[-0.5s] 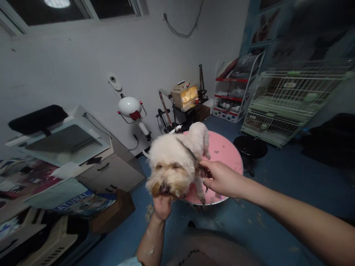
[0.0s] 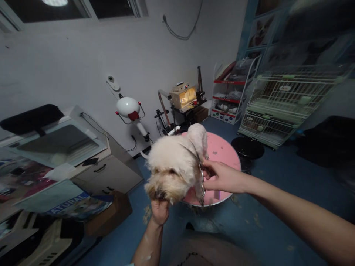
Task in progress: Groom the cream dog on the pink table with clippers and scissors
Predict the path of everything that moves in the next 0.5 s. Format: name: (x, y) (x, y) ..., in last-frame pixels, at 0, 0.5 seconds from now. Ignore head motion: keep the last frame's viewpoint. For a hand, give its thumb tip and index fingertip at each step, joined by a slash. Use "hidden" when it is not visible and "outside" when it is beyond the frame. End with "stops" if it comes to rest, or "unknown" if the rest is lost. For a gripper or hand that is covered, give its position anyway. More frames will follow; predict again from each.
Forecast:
curved silver grooming scissors: (200, 170) (208, 161)
right hand: (207, 184)/(203, 178) (216, 181)/(208, 176)

